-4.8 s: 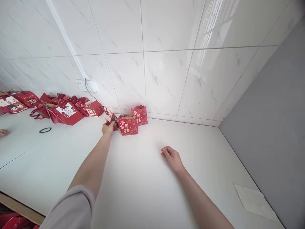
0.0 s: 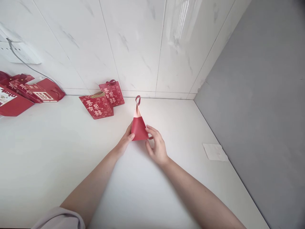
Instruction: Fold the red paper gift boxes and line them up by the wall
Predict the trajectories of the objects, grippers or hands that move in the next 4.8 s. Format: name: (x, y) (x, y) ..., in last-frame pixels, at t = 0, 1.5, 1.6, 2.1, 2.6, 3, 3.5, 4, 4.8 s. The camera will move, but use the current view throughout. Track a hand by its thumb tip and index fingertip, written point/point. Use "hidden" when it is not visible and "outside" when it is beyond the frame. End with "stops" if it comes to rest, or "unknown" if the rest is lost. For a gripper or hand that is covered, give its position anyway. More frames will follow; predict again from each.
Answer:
red gift box with cartoon couple: (139, 126) (143, 124) (142, 125) (142, 127) (144, 131) stops
left hand: (133, 133)/(136, 121) (130, 129)/(139, 126) (133, 130)/(137, 124) (132, 129)/(138, 124) (124, 127)/(135, 122) (138, 135)/(142, 131) (140, 134)/(142, 132) stops
right hand: (148, 140)/(145, 129) (152, 133)/(152, 124) (151, 133)/(151, 123) (151, 132)/(152, 123) (150, 133)/(146, 134) (152, 132)/(146, 133) (147, 135)/(145, 133) stops

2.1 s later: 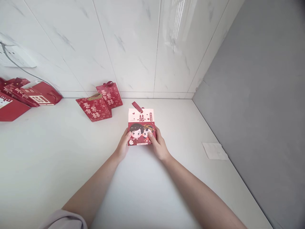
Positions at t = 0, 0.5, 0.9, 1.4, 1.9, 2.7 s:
left hand: (131, 131)/(137, 126) (123, 129)/(134, 123) (137, 137)/(142, 133) (139, 136)/(141, 133) stops
right hand: (151, 133)/(151, 124) (149, 135)/(145, 135) stops

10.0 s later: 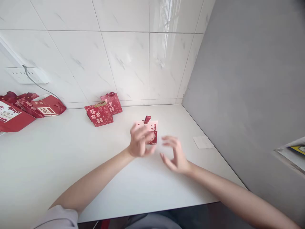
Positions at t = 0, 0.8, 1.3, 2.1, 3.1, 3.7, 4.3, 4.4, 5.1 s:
red gift box with cartoon couple: (151, 132) (144, 134) (144, 135) (143, 135) (146, 134) (146, 125) (147, 127) (147, 128) (148, 122)
left hand: (157, 138)/(152, 123) (145, 120)/(142, 124) (145, 126)/(145, 124) (147, 122)/(145, 121) (140, 123)/(139, 118) (137, 127)/(142, 123) (140, 129)/(141, 128) (138, 128)/(141, 128) (130, 126)/(141, 124)
right hand: (160, 152)/(155, 144) (148, 139)/(148, 132) (148, 140)/(149, 132) (148, 141)/(148, 132) (148, 142)/(150, 128) (152, 136)/(158, 122) (152, 137)/(159, 120) (152, 137)/(159, 121) (152, 139)/(156, 123)

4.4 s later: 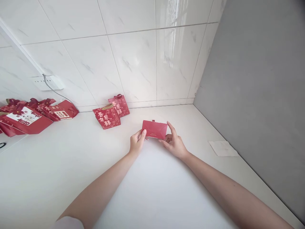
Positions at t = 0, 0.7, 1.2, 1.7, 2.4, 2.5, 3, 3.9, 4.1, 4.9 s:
red gift box with cartoon couple: (155, 130) (155, 123) (153, 127) (157, 130) (156, 129) (156, 129) (156, 130) (154, 127) stops
left hand: (145, 131)/(149, 131) (137, 128)/(148, 125) (144, 129)/(146, 126) (149, 131)/(151, 130) (146, 128)/(151, 128) (146, 128)/(151, 129) (146, 128)/(151, 129) (143, 128)/(144, 123) (151, 136)/(151, 123) (147, 130)/(152, 125)
right hand: (160, 140)/(168, 122) (161, 143)/(165, 124) (162, 143)/(161, 134) (169, 130)/(165, 128) (164, 133)/(164, 134) (164, 134)/(164, 135) (164, 134)/(164, 135) (159, 145)/(159, 129) (162, 141)/(159, 132) (161, 142)/(162, 126)

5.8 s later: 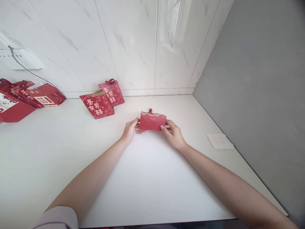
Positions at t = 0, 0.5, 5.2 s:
left hand: (139, 117)/(144, 120) (142, 123)/(142, 114) unknown
right hand: (162, 126)/(160, 121) (163, 132)/(158, 133) (158, 140)/(157, 142)

